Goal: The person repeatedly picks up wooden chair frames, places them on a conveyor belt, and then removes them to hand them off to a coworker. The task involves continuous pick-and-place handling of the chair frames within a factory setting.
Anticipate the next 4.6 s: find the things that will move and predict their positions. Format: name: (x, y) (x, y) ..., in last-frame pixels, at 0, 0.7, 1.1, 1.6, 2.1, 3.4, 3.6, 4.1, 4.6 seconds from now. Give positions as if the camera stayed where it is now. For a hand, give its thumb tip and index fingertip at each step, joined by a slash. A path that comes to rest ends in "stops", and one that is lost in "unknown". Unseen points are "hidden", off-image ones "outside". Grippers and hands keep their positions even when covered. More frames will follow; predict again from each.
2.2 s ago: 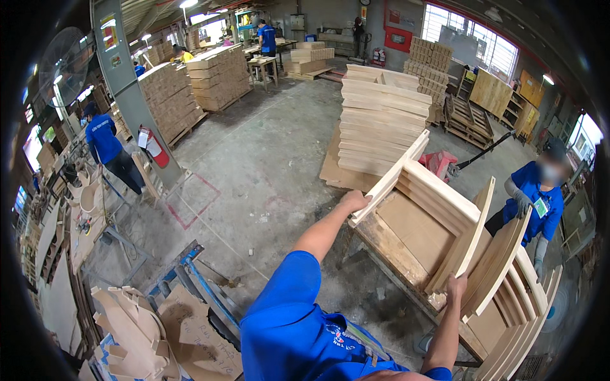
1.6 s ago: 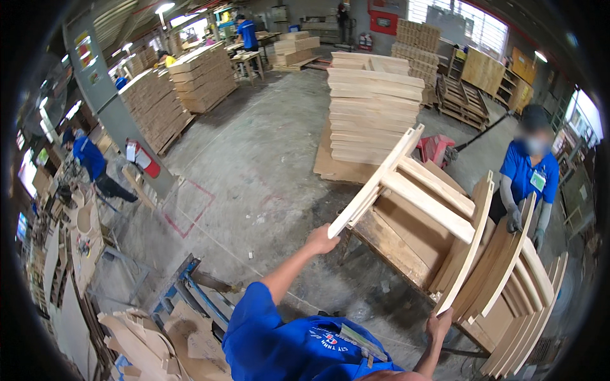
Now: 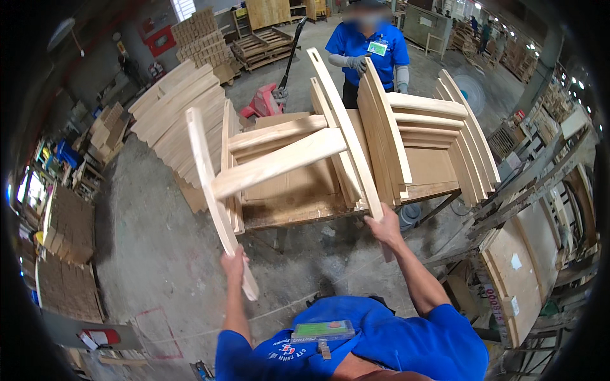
H-shaped wooden chair frame: (279, 164) (457, 242) (486, 314) (483, 328) (504, 295) (515, 322) (514, 326) (520, 318) (518, 303)
left hand: (242, 243)/(241, 245) (379, 301)/(368, 290) (442, 328)/(443, 315) (458, 315)/(452, 308) (485, 295)/(480, 294) outside/(488, 380) outside outside outside
right hand: (369, 218)/(375, 206) (466, 284)/(469, 281) (465, 350)/(467, 349) (460, 380)/outside (503, 347)/(503, 349) outside outside unknown

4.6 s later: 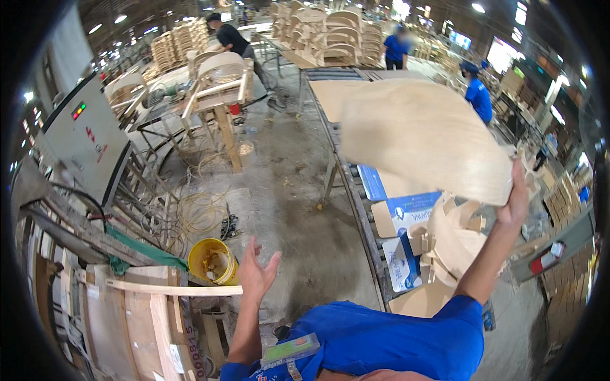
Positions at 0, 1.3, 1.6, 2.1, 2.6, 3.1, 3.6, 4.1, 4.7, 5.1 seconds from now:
H-shaped wooden chair frame: (162, 333) (162, 333) (162, 333) (162, 333) (162, 333) (162, 333) (162, 333) (162, 333) (153, 342) (126, 344)
curved wooden backrest panel: (424, 138) (86, 329) (90, 335) (102, 336) (107, 336) (109, 334) (102, 333) (95, 328) (80, 326) (66, 324)
left hand: (273, 256)/(250, 238) outside outside outside outside outside outside outside outside outside
right hand: (514, 160)/(507, 155) (98, 260)/(86, 258) (92, 275)/(82, 270) (99, 276)/(91, 270) (100, 278)/(96, 271) (107, 275)/(99, 269) (97, 267)/(89, 261) (95, 280)/(91, 266) (195, 278)/(207, 279) (162, 288)/(172, 286)

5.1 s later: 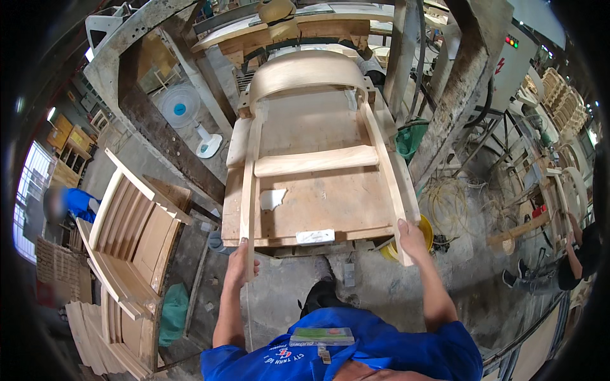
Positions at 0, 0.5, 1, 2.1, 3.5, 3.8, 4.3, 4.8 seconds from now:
H-shaped wooden chair frame: (316, 161) (310, 160) (308, 160) (311, 133) stops
left hand: (243, 239)/(253, 251) (234, 231)/(245, 242) (231, 231)/(243, 243) (245, 201)/(257, 213) stops
right hand: (401, 220)/(401, 226) (386, 230)/(387, 233) (386, 228)/(385, 227) (385, 202)/(391, 199) (386, 204)/(394, 198) (386, 203)/(394, 197) (384, 207)/(392, 200) (382, 207)/(391, 199)

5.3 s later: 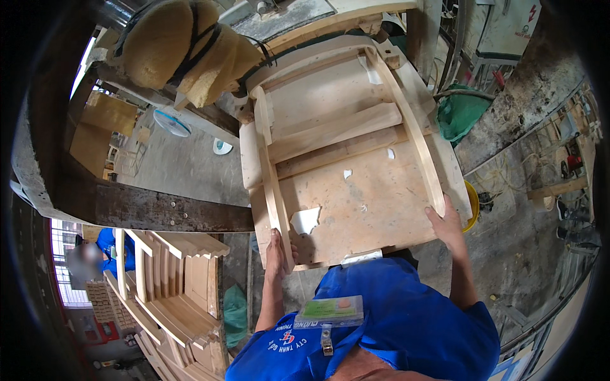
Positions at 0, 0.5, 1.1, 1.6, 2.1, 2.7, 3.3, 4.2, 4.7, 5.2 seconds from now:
H-shaped wooden chair frame: (335, 132) (335, 132) (334, 133) (337, 133) (341, 130) (341, 131) (339, 131) (335, 134) (336, 149) (340, 161)
curved wooden backrest panel: (305, 51) (308, 51) (306, 54) (309, 47) (316, 48) (321, 53) (320, 50) (301, 64) (303, 63) (309, 74)
left hand: (272, 230)/(290, 239) (271, 232)/(293, 238) (275, 231)/(294, 238) (275, 230)/(295, 237) (272, 228)/(293, 237) (270, 229)/(291, 237) (270, 230)/(292, 245) (271, 233)/(291, 245) (268, 249)/(274, 256) (308, 224)/(300, 210)
right hand: (429, 209)/(437, 195) (434, 204)/(431, 202) (435, 202)/(433, 203) (433, 204)/(430, 203) (426, 204)/(422, 200) (431, 202)/(424, 201) (433, 203)/(430, 206) (437, 201)/(431, 209) (439, 224)/(432, 232) (442, 243)/(434, 250)

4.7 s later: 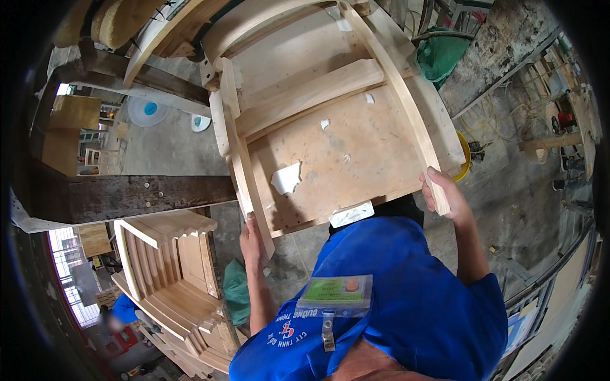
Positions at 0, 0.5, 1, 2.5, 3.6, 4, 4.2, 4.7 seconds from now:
H-shaped wooden chair frame: (310, 98) (315, 109) (326, 127) (325, 123) (349, 120) (346, 119) (346, 121) (337, 120)
curved wooden backrest panel: (262, 13) (267, 20) (277, 24) (285, 15) (293, 16) (291, 14) (286, 16) (280, 19)
large jagged white scrap: (286, 178) (292, 172) (313, 170) (333, 172) stops
small torn white piece: hidden hidden hidden (370, 120) hidden hidden hidden (427, 54)
left hand: (252, 214)/(259, 221) (291, 182)/(281, 168) (305, 177)/(302, 174) (361, 116)/(363, 116) (343, 25)/(341, 23) (330, 16)/(328, 16) (323, 16)/(322, 16) (417, 51)/(418, 48)
right hand: (431, 169)/(424, 179) (437, 190)/(429, 199) (426, 212)/(423, 210) (383, 123)/(388, 117) (392, 124)/(407, 109) (392, 124)/(408, 109) (392, 122)/(409, 107) (394, 119)/(411, 105)

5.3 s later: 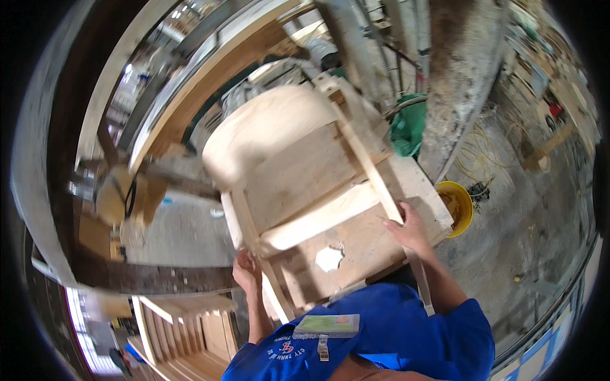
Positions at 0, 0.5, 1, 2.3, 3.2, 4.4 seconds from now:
H-shaped wooden chair frame: (319, 218) (317, 215) (333, 246) (582, 279) hidden (582, 101)
curved wooden backrest panel: (265, 129) (266, 124) (268, 147) hidden hidden hidden
left hand: (254, 248)/(250, 246) (259, 274)/(277, 281) (272, 298)/(287, 299) (521, 245)/(518, 244) (548, 138)/(541, 140) (553, 91)/(546, 90)
right hand: (388, 219)/(405, 201) (391, 221)/(395, 215) (418, 251)/(417, 245) unknown

